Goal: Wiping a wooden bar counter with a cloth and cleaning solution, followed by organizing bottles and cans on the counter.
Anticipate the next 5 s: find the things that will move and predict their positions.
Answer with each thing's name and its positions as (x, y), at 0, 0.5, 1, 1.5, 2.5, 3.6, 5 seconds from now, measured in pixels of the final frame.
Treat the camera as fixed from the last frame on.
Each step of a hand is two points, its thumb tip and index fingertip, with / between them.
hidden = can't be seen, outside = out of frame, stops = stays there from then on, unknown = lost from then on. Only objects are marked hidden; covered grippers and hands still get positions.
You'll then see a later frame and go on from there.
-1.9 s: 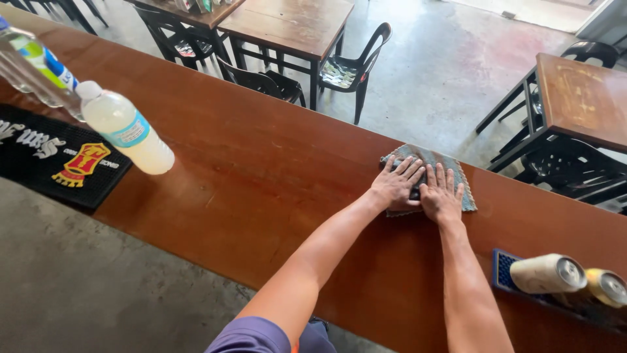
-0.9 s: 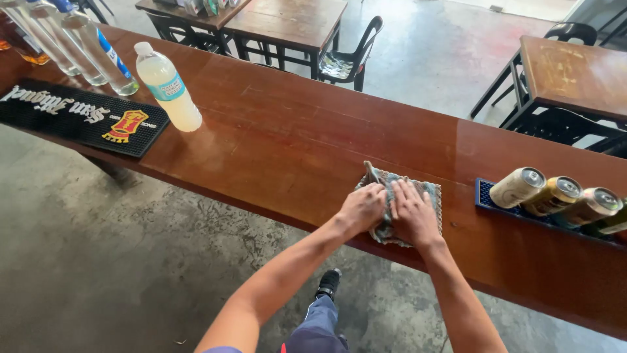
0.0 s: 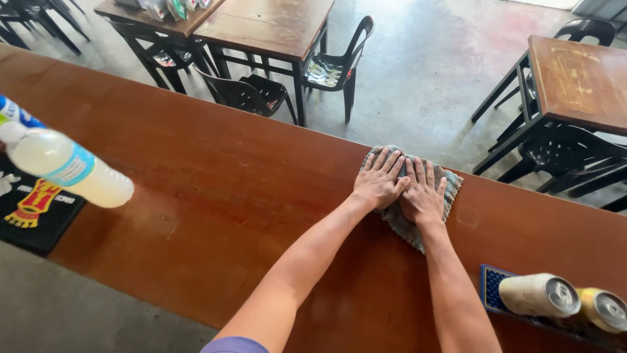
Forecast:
grey striped cleaning cloth: (410, 193) (415, 173) (414, 179) (406, 228) (380, 327) (397, 288) (423, 181)
left hand: (407, 180)/(400, 155) (407, 141)/(397, 153) (409, 165)/(402, 146) (400, 234)/(391, 201) (371, 344)/(364, 298) (393, 288)/(383, 250) (424, 158)/(412, 159)
right hand: (404, 181)/(409, 159) (405, 144)/(407, 153) (408, 165)/(413, 152) (397, 226)/(408, 202) (371, 326)/(383, 292) (391, 275)/(399, 247) (424, 158)/(429, 167)

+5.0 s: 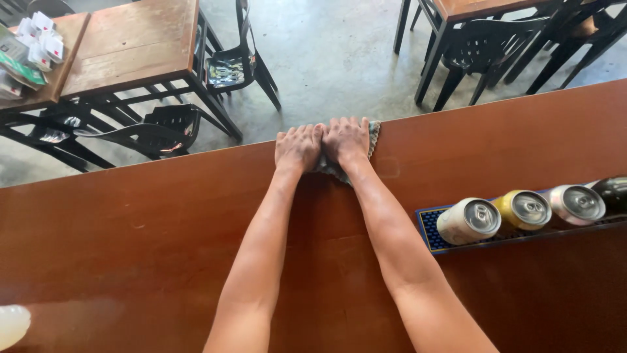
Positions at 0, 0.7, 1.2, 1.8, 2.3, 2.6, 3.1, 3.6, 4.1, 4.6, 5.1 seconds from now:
grey striped cleaning cloth: (333, 150) (328, 208) (330, 303) (337, 314) (329, 251) (320, 203) (310, 181) (310, 243) (316, 325) (316, 323) (303, 243)
left hand: (319, 128)/(314, 133) (317, 213)/(303, 184) (321, 314)/(305, 273) (328, 326)/(312, 285) (321, 252)/(305, 221) (308, 199)/(294, 173) (301, 182)/(288, 159) (302, 254)/(285, 224) (309, 348)/(289, 305) (307, 333)/(288, 293) (290, 240)/(278, 210)
right hand: (321, 127)/(334, 133) (316, 206)/(327, 174) (321, 303)/(331, 264) (327, 314)/(333, 272) (321, 244)/(318, 211) (309, 196)/(311, 164) (300, 178)/(307, 146) (302, 247)/(306, 208) (304, 332)/(314, 286) (303, 323)/(308, 280) (291, 234)/(299, 200)

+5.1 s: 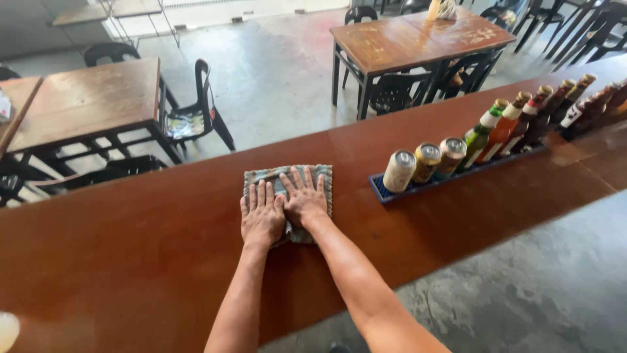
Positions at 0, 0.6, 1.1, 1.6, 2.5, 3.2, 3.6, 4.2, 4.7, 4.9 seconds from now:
grey striped cleaning cloth: (289, 203) (270, 160) (270, 160) (263, 169) (269, 281) (234, 251) (219, 200) (213, 183) (216, 207) (226, 240)
left hand: (280, 198)/(267, 183) (258, 148)/(247, 139) (255, 141)/(250, 158) (257, 175)/(250, 159) (261, 304)/(246, 274) (235, 246)/(221, 223) (220, 192)/(201, 175) (206, 167)/(190, 157) (217, 209)/(196, 192) (226, 245)/(204, 223)
right hand: (280, 194)/(282, 172) (258, 146)/(264, 138) (264, 144)/(268, 152) (257, 172)/(256, 153) (263, 294)/(262, 261) (227, 255)/(222, 226) (218, 205)/(205, 180) (209, 183)/(203, 164) (214, 217)/(204, 188) (228, 250)/(216, 217)

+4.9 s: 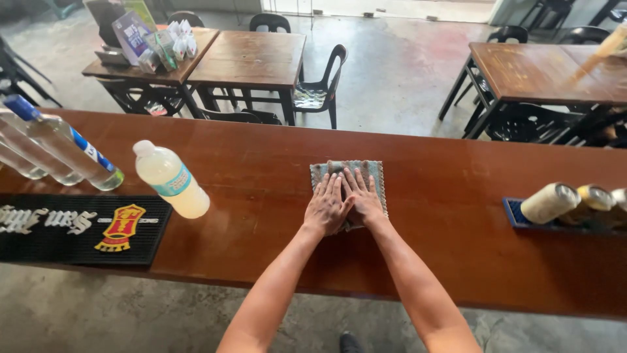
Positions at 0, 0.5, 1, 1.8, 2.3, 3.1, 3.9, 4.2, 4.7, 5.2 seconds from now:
grey striped cleaning cloth: (349, 194) (334, 263) (324, 250) (322, 172) (320, 153) (311, 193) (292, 277) (293, 266) (283, 210) (283, 153)
left hand: (356, 197)/(338, 174) (330, 286)/(317, 250) (330, 246)/(320, 220) (329, 160)/(322, 143) (317, 129)/(310, 134) (315, 189)/(303, 169) (295, 291)/(283, 254) (296, 273)/(285, 239) (285, 201)/(272, 179) (285, 140)/(275, 126)
right hand: (344, 204)/(343, 174) (322, 277)/(329, 244) (327, 251)/(324, 224) (325, 170)/(326, 150) (318, 143)/(321, 142) (308, 191)/(311, 169) (287, 288)/(294, 252) (289, 276)/(297, 240) (279, 206)/(284, 181) (280, 147)/(282, 128)

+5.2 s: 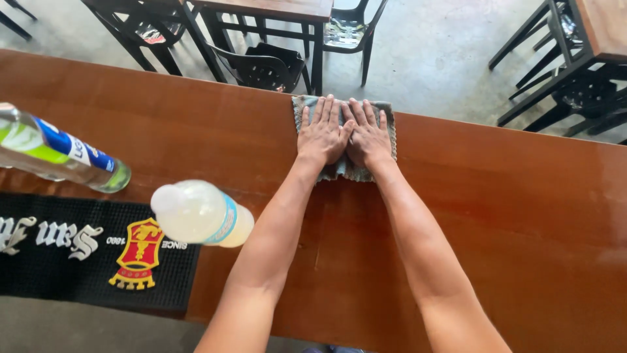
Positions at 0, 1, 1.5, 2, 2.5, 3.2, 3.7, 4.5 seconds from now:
grey striped cleaning cloth: (345, 137) (336, 172) (313, 259) (305, 307) (317, 289) (323, 200) (326, 153) (335, 148)
left hand: (352, 122)/(335, 99) (340, 166)/(324, 140) (317, 263)/(301, 224) (309, 337)/(290, 285) (328, 297)/(304, 249) (334, 187)/(308, 156) (337, 128)/(308, 107) (344, 139)/(331, 112)
right hand: (342, 130)/(344, 102) (336, 166)/(340, 140) (309, 256)/(321, 223) (302, 316)/(316, 279) (315, 291)/(318, 255) (320, 191)/(324, 162) (332, 137)/(327, 112) (339, 142)/(345, 117)

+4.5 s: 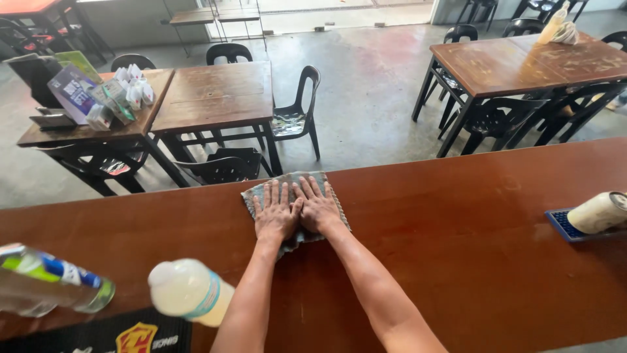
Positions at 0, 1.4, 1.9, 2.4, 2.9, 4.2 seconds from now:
grey striped cleaning cloth: (295, 210) (322, 310) (319, 223) (322, 195) (331, 207) (377, 300)
left hand: (300, 200)/(283, 182) (334, 308)/(309, 273) (330, 210)/(308, 190) (325, 177)/(312, 177) (340, 200)/(318, 182) (398, 307)/(366, 270)
right hand: (297, 204)/(295, 183) (329, 305)/(333, 270) (327, 217)/(325, 191) (326, 186)/(326, 177) (329, 204)/(330, 180) (387, 297)/(380, 264)

